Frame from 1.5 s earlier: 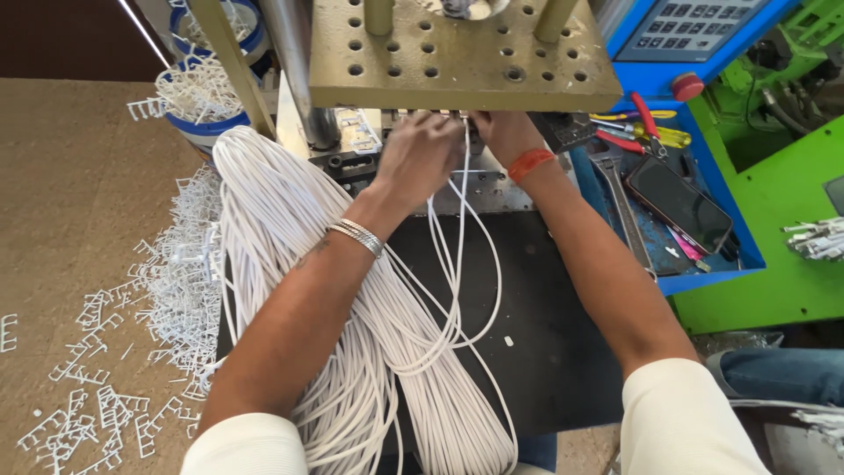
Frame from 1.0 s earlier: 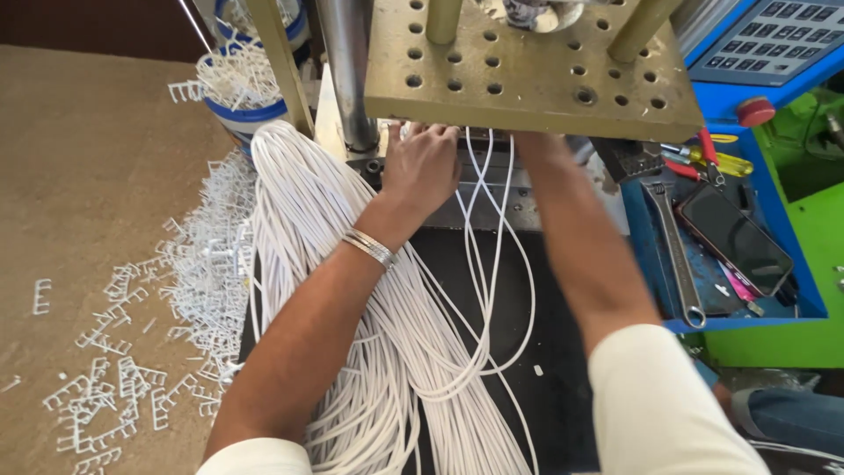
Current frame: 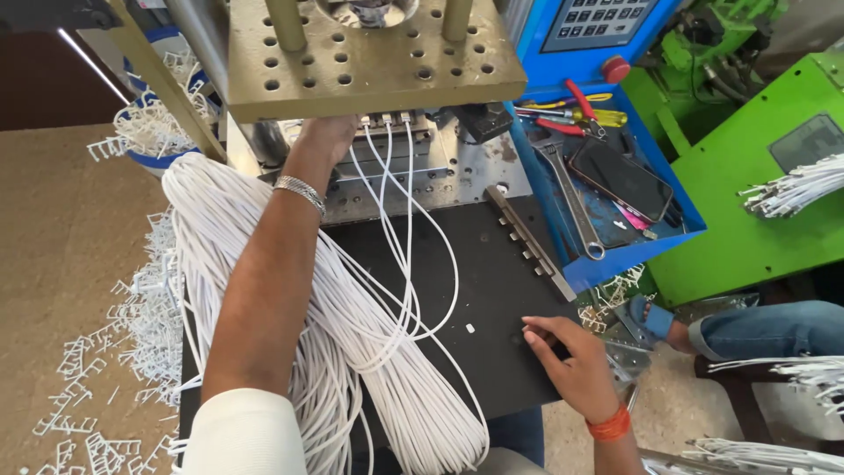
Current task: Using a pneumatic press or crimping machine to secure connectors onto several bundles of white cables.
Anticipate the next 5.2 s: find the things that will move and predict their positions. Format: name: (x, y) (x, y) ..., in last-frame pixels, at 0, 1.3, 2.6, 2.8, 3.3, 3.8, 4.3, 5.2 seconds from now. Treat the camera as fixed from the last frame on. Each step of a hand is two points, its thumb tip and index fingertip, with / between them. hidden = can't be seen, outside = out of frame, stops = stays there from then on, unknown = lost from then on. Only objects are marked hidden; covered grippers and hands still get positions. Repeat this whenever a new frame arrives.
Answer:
bunch of four white cables: hidden hidden (435, 464) (487, 447) (552, 339) (575, 324) (586, 317) (558, 384)
left hand: (355, 97)/(354, 85) (351, 433)/(355, 430) outside/(468, 457) outside (563, 351)/(557, 341) (551, 344)/(554, 328) (524, 325)/(525, 315) (510, 126)/(521, 116)
right hand: (532, 336)/(531, 319) (534, 416)/(538, 351) (526, 418)/(501, 402) outside/(481, 465) (593, 354)/(618, 324) (642, 282)/(604, 269) (685, 290)/(658, 263) (605, 309)/(567, 311)

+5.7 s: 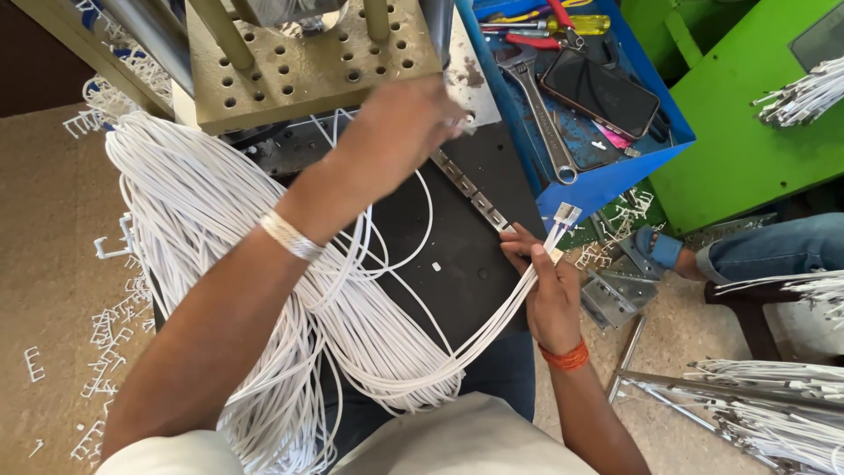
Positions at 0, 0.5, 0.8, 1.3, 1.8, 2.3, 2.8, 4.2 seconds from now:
slotted metal jig bar: (475, 195) (485, 204) (443, 158) (443, 158) (481, 202) (493, 212) (493, 214) (498, 221)
bunch of four white cables: (501, 317) (502, 312) (480, 313) (476, 313) (503, 316) (506, 313) (506, 311) (502, 318)
left hand: (455, 130)/(457, 121) (447, 168)/(446, 171) (548, 182)/(536, 151) (508, 123)/(526, 92) (447, 141)/(455, 133) (452, 181)/(450, 182) (451, 187)/(449, 189) (479, 200)/(475, 201)
right hand: (542, 247)/(509, 248) (536, 247)/(505, 247) (473, 274)/(462, 248) (464, 293)/(458, 270) (543, 248)/(513, 263) (539, 251)/(510, 266) (536, 251)/(508, 266) (545, 250)/(511, 262)

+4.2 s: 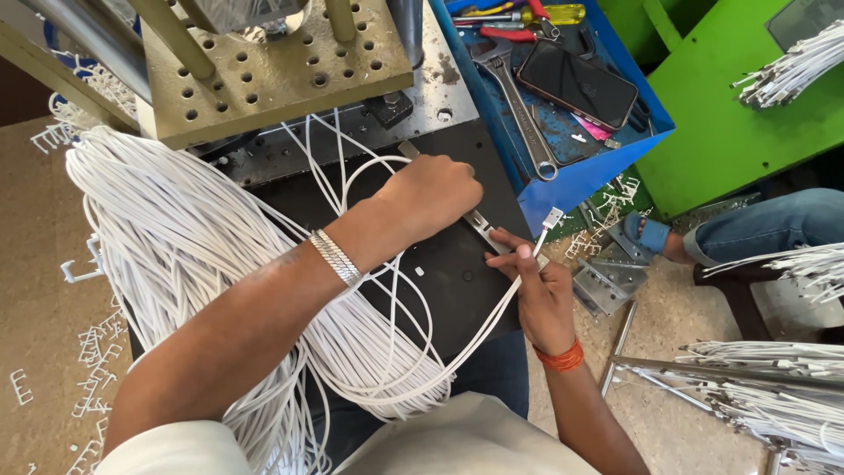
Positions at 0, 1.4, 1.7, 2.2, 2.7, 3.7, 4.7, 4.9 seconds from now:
slotted metal jig bar: (477, 222) (488, 231) (465, 207) (449, 205) (409, 230) (374, 254) stops
bunch of four white cables: (332, 172) (332, 172) (332, 172) (332, 172) (302, 204) (319, 197) (348, 185) (348, 186)
bunch of four white cables: (488, 319) (486, 333) (483, 335) (415, 277) stops
white plastic runner scrap: hidden hidden hidden hidden hidden hidden (266, 180) (156, 270)
left hand: (457, 201)/(453, 202) (463, 217)/(456, 218) (481, 229)/(475, 229) (330, 165)/(284, 181) (318, 129)/(333, 127) (335, 139)/(349, 151) (353, 149)/(360, 154) (345, 145)/(358, 147)
right hand: (526, 249)/(493, 262) (535, 248)/(492, 264) (533, 251)/(493, 262) (496, 254)/(500, 228) (481, 276)/(479, 247) (351, 95)/(341, 81) (307, 209)/(266, 173) (338, 102)/(332, 95)

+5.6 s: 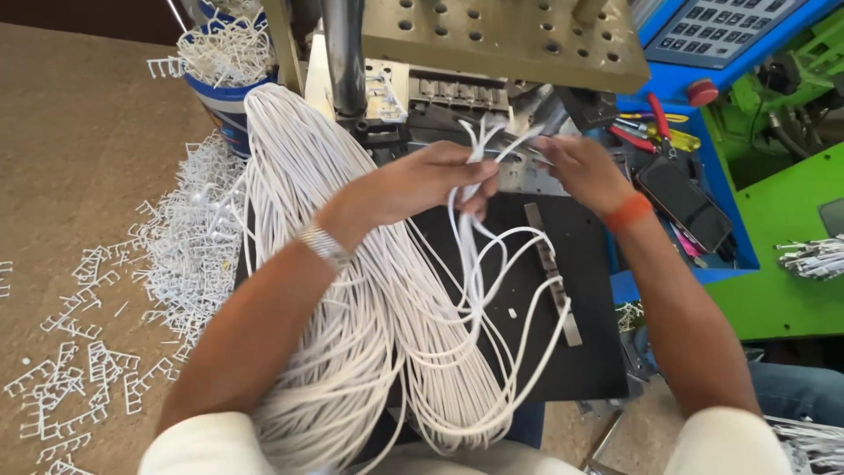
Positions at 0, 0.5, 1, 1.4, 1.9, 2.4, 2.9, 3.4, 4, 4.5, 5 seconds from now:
slotted metal jig bar: (553, 273) (553, 273) (592, 277) (597, 219) (492, 106) (473, 103) (468, 107) (467, 104) (475, 93) stops
slotted metal jig bar: (512, 145) (590, 236) (593, 263) stops
bunch of four white cables: (468, 211) (157, 417) (292, 305) (292, 305) hidden hidden hidden hidden hidden hidden hidden
bunch of four white cables: (521, 303) (521, 303) (524, 315) (532, 296) (463, 206) (461, 194) (461, 205) (462, 203) stops
left hand: (491, 163)/(486, 196) outside/(63, 409) (517, 251)/(493, 239) (533, 296)/(513, 275) (476, 144)/(479, 168) (463, 124)/(431, 153) (432, 127)/(444, 94) (440, 128)/(459, 101) (454, 60)/(458, 49) (444, 65)/(437, 62) (200, 305)/(177, 281)
right hand: (542, 140)/(543, 163) (620, 263)/(632, 265) (591, 320)/(605, 297) (615, 242)/(613, 230) (521, 107)/(524, 98) (503, 112)/(501, 94) (477, 89)/(475, 83) (466, 88)/(473, 78) (558, 338)/(556, 324) (569, 328)/(566, 315) (565, 335)/(561, 322)

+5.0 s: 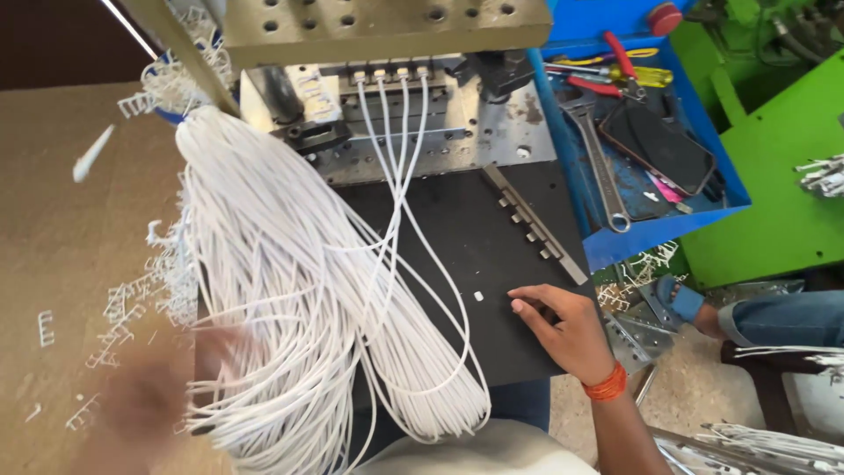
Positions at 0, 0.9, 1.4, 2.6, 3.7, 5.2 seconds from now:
slotted metal jig bar: (534, 224) (534, 224) (519, 241) (526, 253) (526, 253) (535, 229)
bunch of four white cables: hidden hidden (390, 408) (404, 433) (532, 346) (537, 343)
left hand: (131, 334)/(99, 315) (370, 404)/(357, 384) (397, 434)/(395, 428) (415, 469)/(426, 457) (531, 373)/(516, 370) (489, 191)/(490, 190)
right hand: (517, 305)/(513, 292) (547, 371)/(529, 318) (549, 284)/(551, 256) outside/(430, 465) (592, 359)/(581, 331) (591, 284)/(562, 281)

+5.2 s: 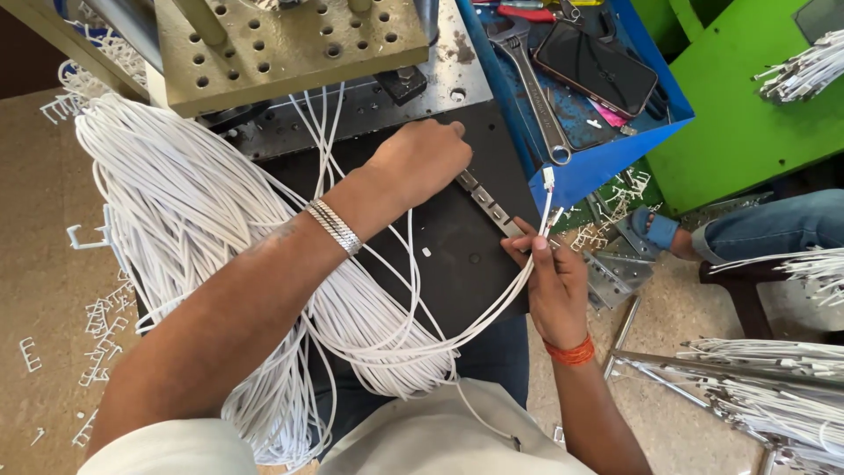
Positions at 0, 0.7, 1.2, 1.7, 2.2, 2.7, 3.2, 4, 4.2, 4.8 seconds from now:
slotted metal jig bar: (483, 197) (485, 201) (492, 215) (485, 203) (489, 209) (474, 192) (474, 191) (467, 194) (468, 195) (472, 210)
bunch of four white cables: (498, 306) (495, 304) (488, 310) (462, 309) (460, 311) (454, 307) (436, 300) (435, 303) (436, 303) (446, 278)
left hand: (434, 163)/(437, 162) (453, 170)/(455, 162) (486, 192)/(476, 185) (487, 192)/(473, 172) (470, 197)/(476, 184) (498, 215)/(486, 211) (508, 207)/(500, 206) (498, 236)/(495, 222) (494, 235)/(490, 227) (298, 156)/(289, 163)
right hand: (542, 242)/(517, 242) (543, 242)/(519, 241) (538, 242)/(510, 236) (554, 240)/(514, 245) (552, 239)/(511, 246) (514, 256)/(500, 246) (515, 259)/(499, 246) (507, 257)/(510, 295) (509, 258)/(512, 294) (699, 384)/(701, 381)

